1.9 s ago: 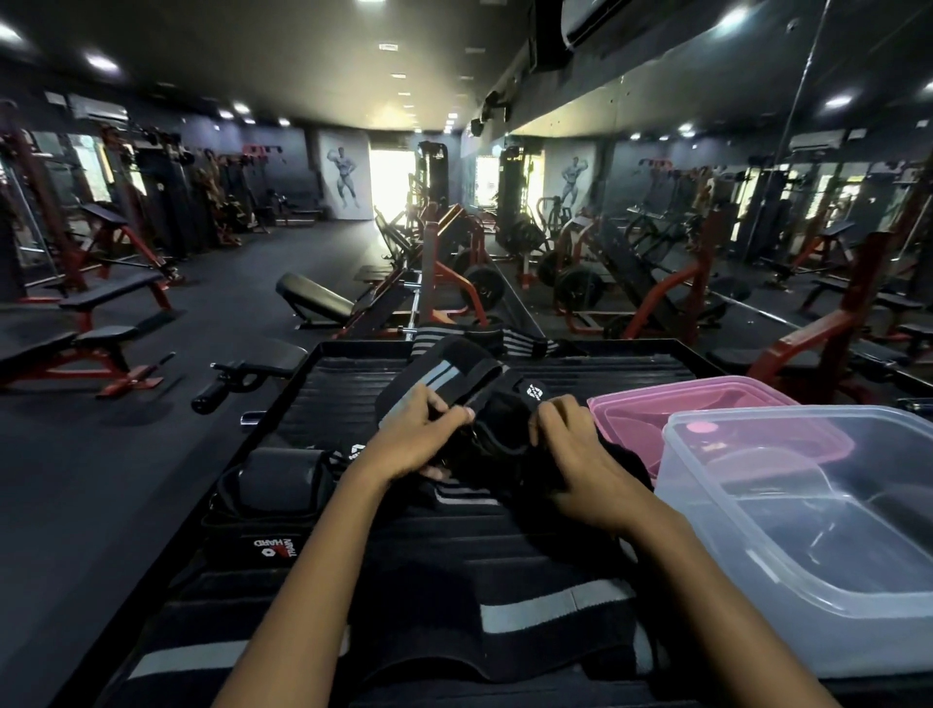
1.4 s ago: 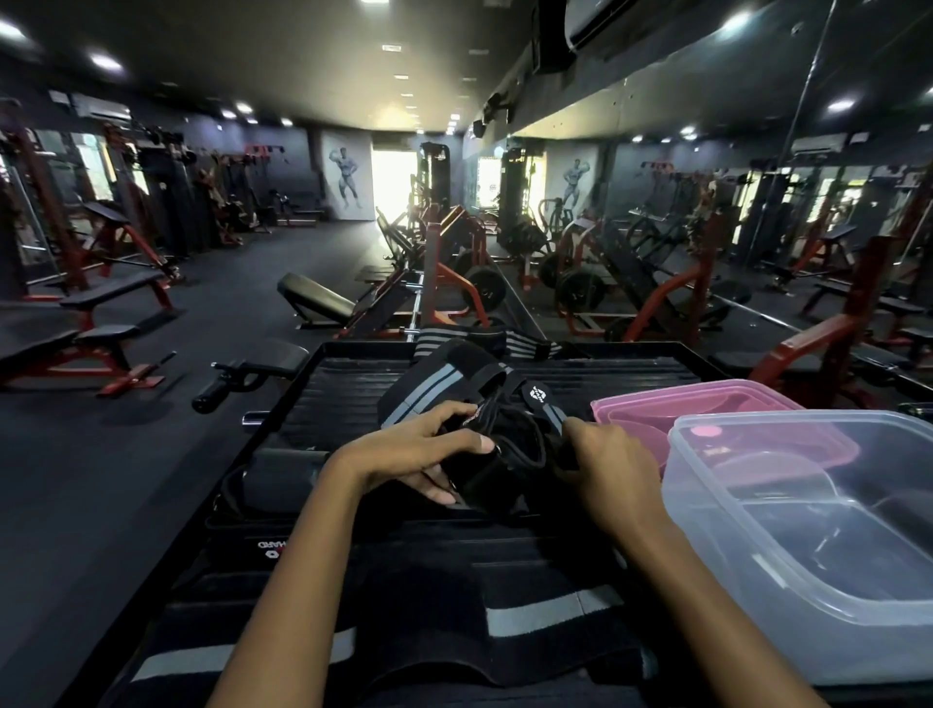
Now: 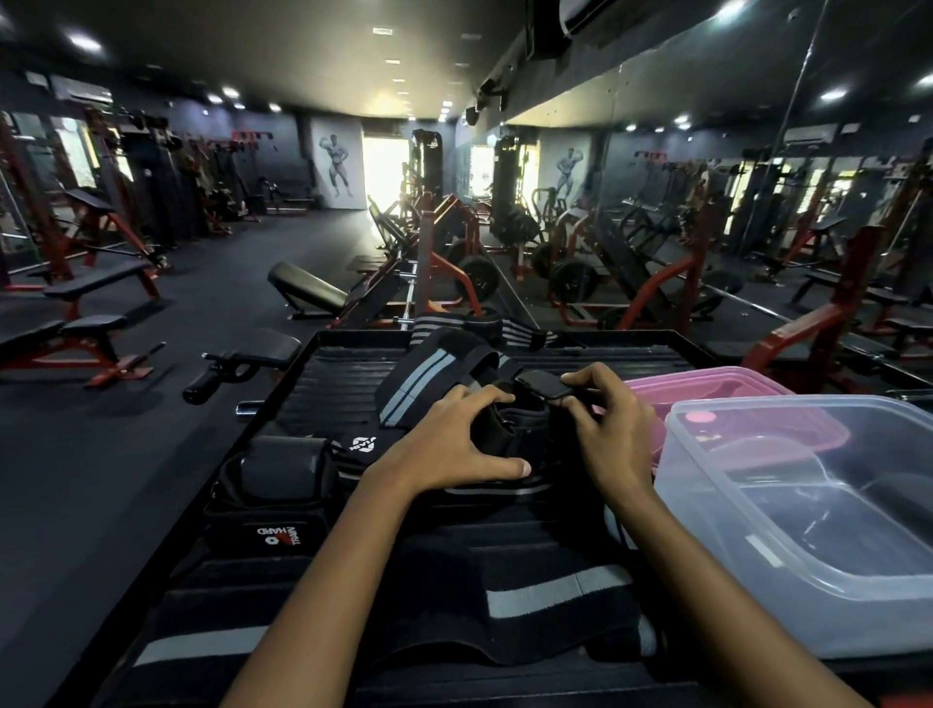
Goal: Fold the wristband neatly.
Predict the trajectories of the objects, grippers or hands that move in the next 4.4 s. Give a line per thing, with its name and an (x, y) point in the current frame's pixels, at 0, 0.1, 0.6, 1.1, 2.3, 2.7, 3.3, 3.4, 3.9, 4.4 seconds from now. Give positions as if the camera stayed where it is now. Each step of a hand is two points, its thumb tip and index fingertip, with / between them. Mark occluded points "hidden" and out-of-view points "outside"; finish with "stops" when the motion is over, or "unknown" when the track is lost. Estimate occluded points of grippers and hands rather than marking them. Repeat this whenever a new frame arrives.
black TRAIN HARD wristband: (528, 423) (529, 424) (531, 416) (517, 431) (513, 448) (510, 455) (508, 463) (511, 467) (504, 478) (505, 465)
left hand: (528, 468)/(520, 395) (529, 467)/(519, 395) (557, 459)/(509, 371) (544, 481)/(488, 390) (505, 507)/(502, 421) (500, 489)/(504, 425) (473, 441)/(501, 431) (471, 441)/(504, 434) (470, 423)/(480, 413) (506, 432)/(521, 416)
right hand: (569, 398)/(565, 388) (569, 398)/(565, 386) (546, 398)/(555, 376) (499, 437)/(518, 416) (529, 501)/(520, 401) (532, 494)/(520, 406) (532, 491)/(523, 417) (528, 476)/(528, 422) (526, 457)/(521, 439) (505, 498)/(509, 419)

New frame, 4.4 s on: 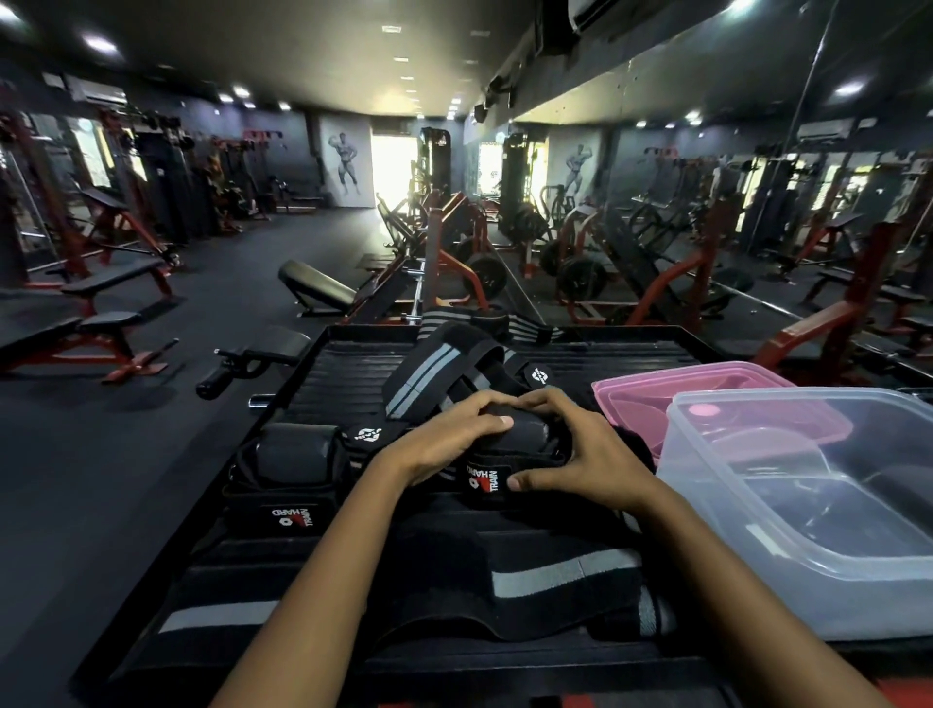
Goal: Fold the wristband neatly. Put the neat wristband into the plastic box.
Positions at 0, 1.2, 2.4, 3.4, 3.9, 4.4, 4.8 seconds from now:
black TRAIN HARD wristband: (510, 453) (397, 403) (786, 361) (917, 503) (913, 515) (924, 517) (924, 512)
black TRAIN HARD wristband: (287, 477) (281, 421) (601, 347) (821, 499) (833, 533) (836, 532) (833, 524)
left hand: (512, 421)/(527, 406) (287, 425)/(269, 389) (607, 349)/(595, 296) (861, 529)/(803, 441) (893, 593)/(815, 505) (888, 524)/(833, 501) (908, 500)/(842, 498)
right hand: (510, 484)/(514, 408) (390, 417)/(390, 371) (811, 367)/(785, 300) outside/(925, 484) outside/(910, 500) (927, 479)/(930, 508) (929, 468)/(891, 493)

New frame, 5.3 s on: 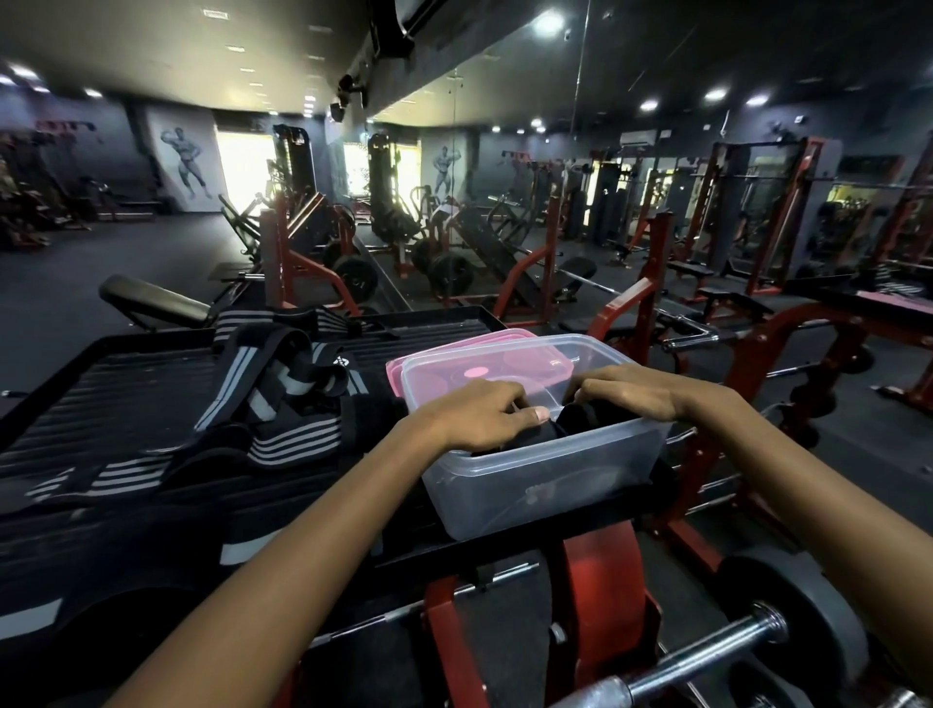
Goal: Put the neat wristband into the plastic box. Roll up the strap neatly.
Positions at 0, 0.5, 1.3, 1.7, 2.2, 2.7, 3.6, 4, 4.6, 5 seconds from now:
black TRAIN HARD wristband: (589, 419) (550, 429) (550, 429) (550, 429) (550, 429) (550, 429) (550, 429) hidden hidden hidden
black TRAIN HARD wristband: (525, 441) (497, 407) stops
black strap with two grey stripes: (233, 381) (233, 381) (214, 381) (207, 382) (187, 373) (229, 348) (236, 339) (212, 263) (139, 184) (205, 276)
black strap with four grey stripes: (277, 445) (277, 445) (277, 445) (277, 445) (277, 445) (171, 483) (161, 422) (120, 430) stops
left hand: (547, 410)/(525, 419) (464, 343)/(467, 328) (163, 403)/(168, 390) (190, 409)/(182, 380) (169, 393)/(169, 372) (179, 458)/(191, 414) (67, 426)/(74, 408) (170, 382)/(179, 362) (165, 344)/(178, 336) (154, 381)/(174, 373)
right hand: (575, 384)/(568, 407) (488, 337)/(481, 332) (212, 393)/(220, 376) (212, 390)/(206, 373) (206, 365)/(198, 344) (245, 344)/(239, 319) (245, 333)/(249, 300) (223, 238)/(223, 191) (135, 93)/(107, 10) (224, 175)/(229, 130)

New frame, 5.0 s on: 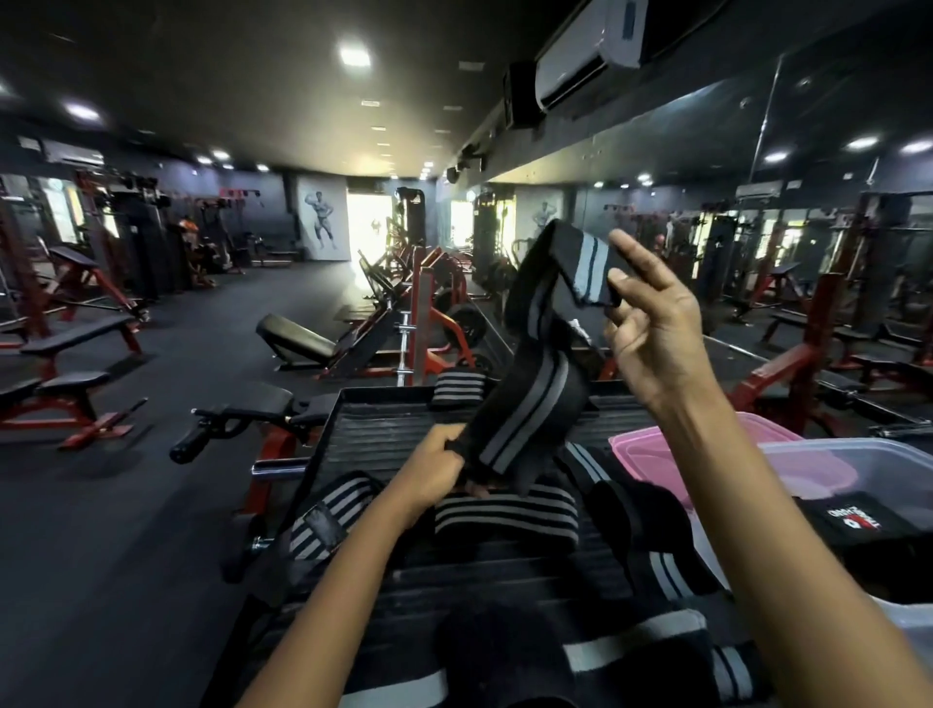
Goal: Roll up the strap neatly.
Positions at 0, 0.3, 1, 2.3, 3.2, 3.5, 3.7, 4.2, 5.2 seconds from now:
black strap with two grey stripes: (542, 365) (517, 451) (542, 448) (496, 425) (516, 425) (517, 429) (521, 424) (516, 426) (513, 429)
left hand: (475, 457)/(504, 454) (451, 508)/(486, 445) (483, 512)/(483, 508) (484, 401)/(484, 374) (506, 429)/(495, 383) (519, 461)/(513, 390) (513, 449)/(512, 406) (526, 453)/(512, 386) (519, 454)/(508, 398)
right hand: (604, 280)/(606, 239) (564, 376)/(566, 355) (597, 354)/(593, 366) (498, 455)/(492, 403) (516, 447)/(513, 400) (524, 435)/(520, 403) (518, 451)/(519, 394) (519, 437)/(517, 416) (522, 435)/(521, 415)

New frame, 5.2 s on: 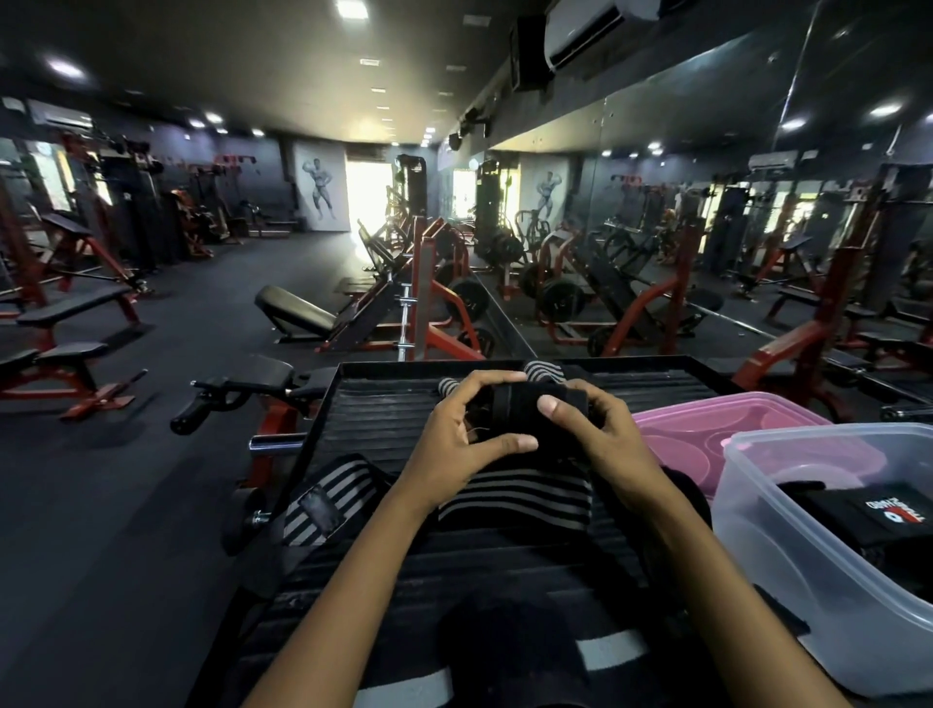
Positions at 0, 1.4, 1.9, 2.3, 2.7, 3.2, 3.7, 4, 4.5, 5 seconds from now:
black TRAIN HARD wristband: (870, 518) (870, 518) (870, 518) (870, 518) (870, 518) (870, 518) (870, 518) (870, 518) (870, 518) (887, 531)
black strap with two grey stripes: (525, 410) (526, 410) (509, 393) (524, 398) (528, 427) (529, 417) (531, 415) (552, 434) (741, 410) outside
left hand: (531, 438)/(519, 376) (529, 439)/(516, 379) (514, 425)/(498, 361) (529, 431)/(521, 367) (530, 452)/(535, 398) (528, 439)/(523, 384) (526, 437)/(516, 386) (564, 449)/(551, 400) (694, 422)/(667, 354) (903, 529)/(831, 478)
right hand: (535, 417)/(533, 395) (532, 447)/(529, 374) (533, 434)/(546, 395) (575, 418)/(529, 376) (549, 412)/(528, 381) (542, 412)/(534, 371) (519, 440)/(528, 389) (550, 471)/(558, 410) (716, 440)/(761, 385) outside

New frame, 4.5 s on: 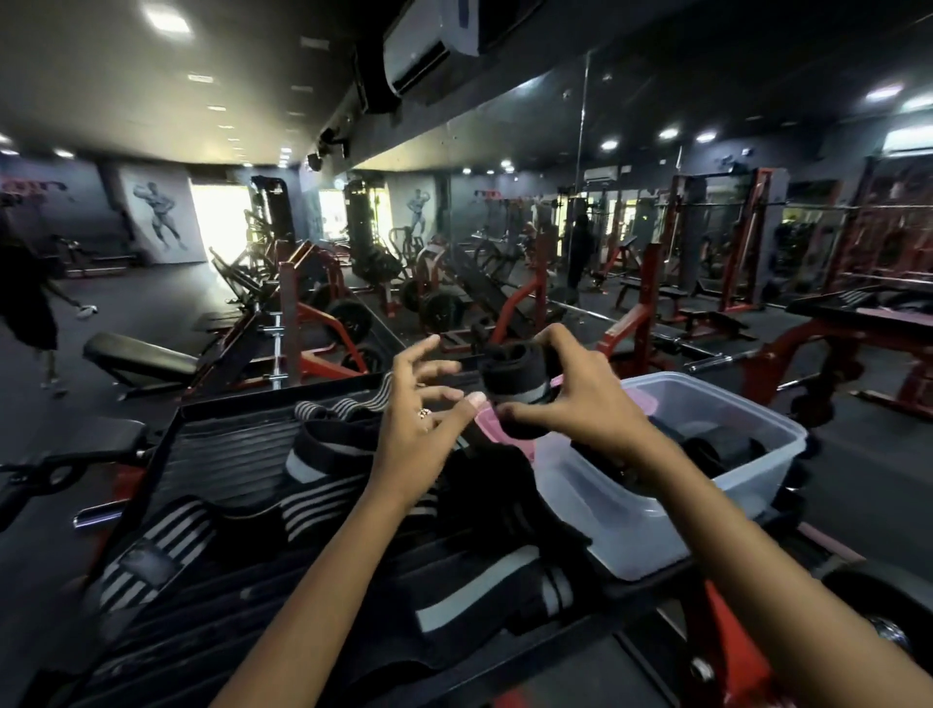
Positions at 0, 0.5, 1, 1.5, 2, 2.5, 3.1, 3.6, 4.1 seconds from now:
black TRAIN HARD wristband: (620, 464) (639, 455) (655, 453) (676, 476) (656, 477) (671, 463) (680, 474) (669, 479) (669, 479)
black strap with two grey stripes: (516, 382) (667, 371) (681, 395) (672, 407) (671, 415) (669, 398) (674, 404) (669, 386) (670, 385)
left hand: (480, 399)/(453, 347) (643, 451)/(606, 424) (647, 485)/(627, 438) (673, 485)/(674, 487) (670, 490)/(646, 437) (687, 480)/(677, 428) (706, 495)/(678, 464) (628, 400)/(602, 382) (649, 425)/(606, 355)
right hand: (500, 410)/(529, 361) (652, 384)/(656, 350) (668, 408)/(676, 378) (661, 434)/(665, 399) (658, 430)/(662, 399) (658, 422)/(653, 389) (658, 416)/(677, 390) (660, 391)/(676, 369) (659, 391)/(668, 366)

